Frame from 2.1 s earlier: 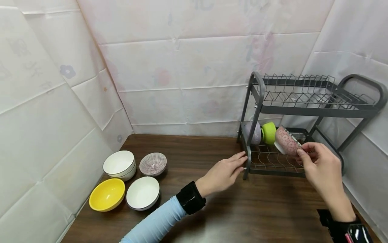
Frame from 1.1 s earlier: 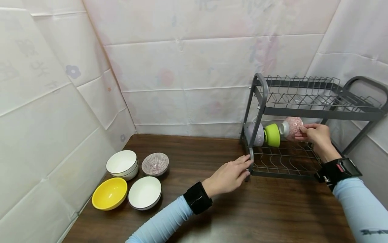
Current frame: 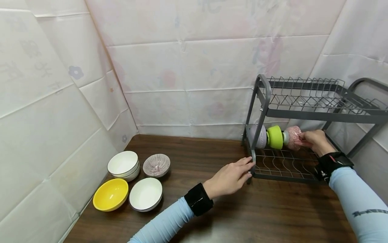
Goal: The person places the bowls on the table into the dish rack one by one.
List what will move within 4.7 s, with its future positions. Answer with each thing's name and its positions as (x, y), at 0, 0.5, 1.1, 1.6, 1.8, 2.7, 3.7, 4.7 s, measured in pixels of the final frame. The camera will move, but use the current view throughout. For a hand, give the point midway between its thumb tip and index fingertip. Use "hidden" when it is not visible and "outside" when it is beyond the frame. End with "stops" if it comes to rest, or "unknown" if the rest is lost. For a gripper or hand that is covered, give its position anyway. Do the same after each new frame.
left hand: (249, 170) (249, 170) (250, 171) (236, 168) (224, 171) (215, 177) (135, 163) (124, 173)

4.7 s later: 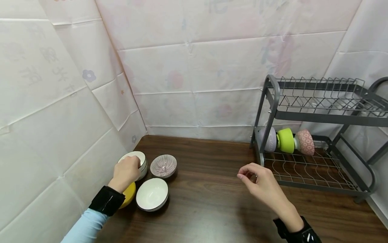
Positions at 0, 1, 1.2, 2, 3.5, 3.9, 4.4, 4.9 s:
white textured bowl: (134, 159) (134, 159) (134, 158) (137, 159) (196, 160) (207, 167) (221, 169) (225, 167)
left hand: (131, 172) (131, 170) (131, 169) (135, 170) (189, 175) (199, 182) (211, 184) (215, 182)
right hand: (235, 177) (234, 177) (234, 177) (233, 178) (231, 177) (228, 178) stops

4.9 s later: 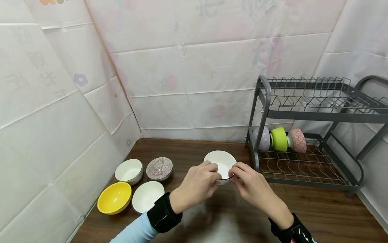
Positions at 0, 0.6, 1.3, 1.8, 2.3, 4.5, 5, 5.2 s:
white textured bowl: (220, 166) (222, 166) (233, 162) (269, 153) (309, 146) (318, 141) stops
left hand: (211, 183) (214, 181) (225, 170) (236, 168) (247, 172) (246, 177) (247, 179) unknown
right hand: (226, 180) (226, 179) (240, 172) (284, 164) (323, 158) (326, 141) (330, 141) (330, 142)

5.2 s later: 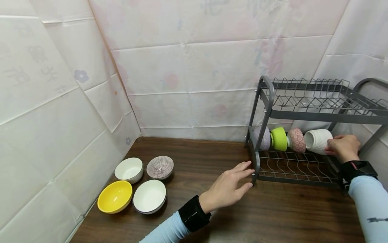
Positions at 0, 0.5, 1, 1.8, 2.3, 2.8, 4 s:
right hand: (329, 142) (330, 140) (320, 129) (258, 159) (250, 163) (242, 166) (239, 169)

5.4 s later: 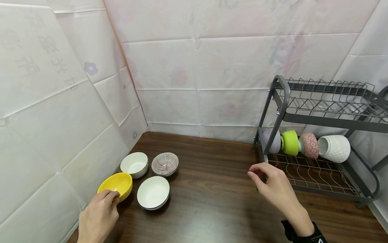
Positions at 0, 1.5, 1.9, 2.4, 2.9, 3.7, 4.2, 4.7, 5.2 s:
yellow bowl: (116, 188) (168, 167) (192, 165) (212, 165) (222, 167) (233, 166) (237, 165) (258, 161) (289, 154)
left hand: (112, 201) (162, 182) (185, 179) (204, 180) (213, 181) (222, 179) (227, 178) (233, 170) (241, 169)
right hand: (246, 174) (244, 174) (240, 175) (237, 176) (234, 177) (236, 183) (239, 181) (263, 175) (296, 169)

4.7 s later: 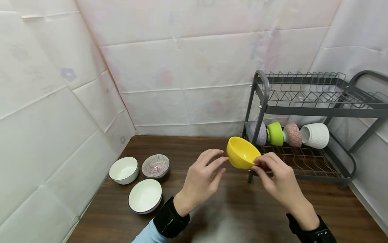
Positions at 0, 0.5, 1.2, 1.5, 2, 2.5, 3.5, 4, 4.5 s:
yellow bowl: (243, 153) (272, 145) (271, 147) (266, 151) (263, 153) (262, 153) stops
left hand: (222, 165) (230, 163) stops
right hand: (250, 167) (280, 159) (278, 150) (270, 153) (267, 154) (265, 155) (248, 161) (233, 169) (228, 173)

